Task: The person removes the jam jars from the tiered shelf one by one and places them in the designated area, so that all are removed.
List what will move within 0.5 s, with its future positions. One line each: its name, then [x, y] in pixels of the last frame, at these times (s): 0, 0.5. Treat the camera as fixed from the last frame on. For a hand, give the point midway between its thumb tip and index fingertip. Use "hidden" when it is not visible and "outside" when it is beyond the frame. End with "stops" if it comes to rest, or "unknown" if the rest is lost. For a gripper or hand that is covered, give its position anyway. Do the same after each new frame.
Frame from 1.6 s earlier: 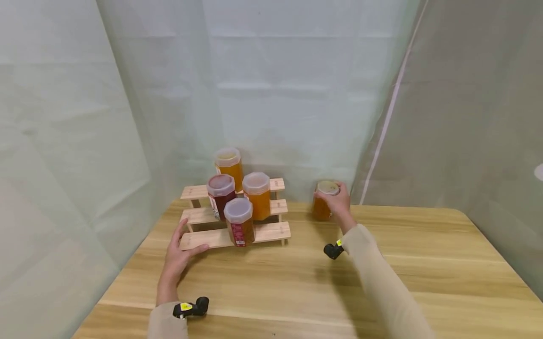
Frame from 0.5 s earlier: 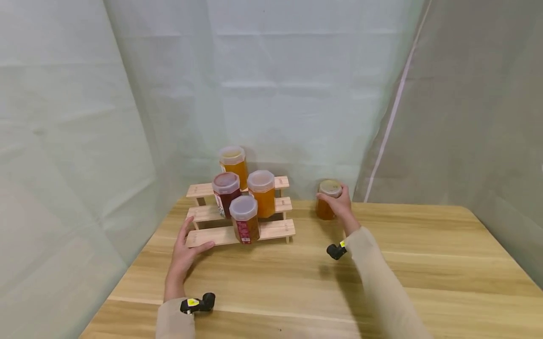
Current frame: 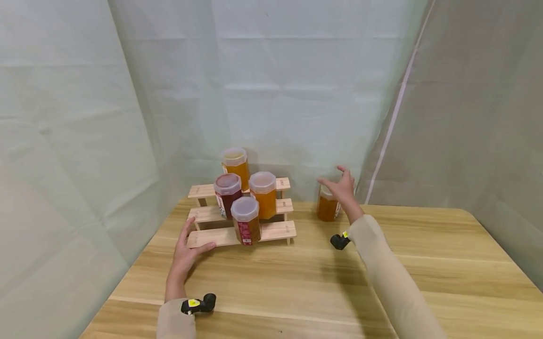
right hand: [320, 172] [271, 142]

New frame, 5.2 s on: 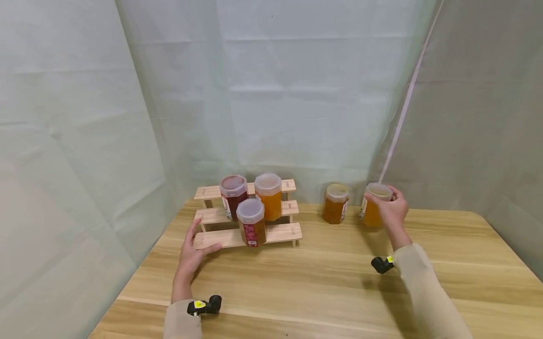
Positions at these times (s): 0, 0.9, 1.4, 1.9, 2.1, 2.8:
right hand: [370, 190] [373, 196] [373, 184] [332, 180] [308, 183] [263, 185]

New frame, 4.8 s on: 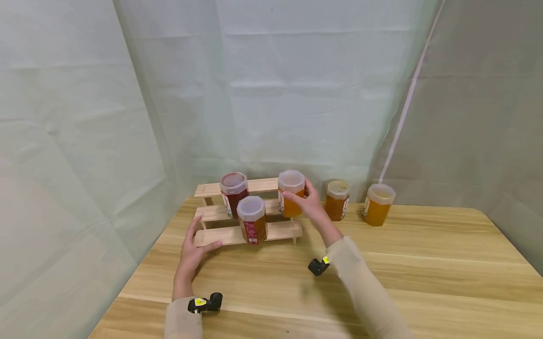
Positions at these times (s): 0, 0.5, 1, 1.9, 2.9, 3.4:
orange jam jar: [292, 194] [313, 198] [332, 211] [340, 220] stops
right hand: [281, 185] [304, 189] [323, 201] [333, 212] [333, 215] [336, 206]

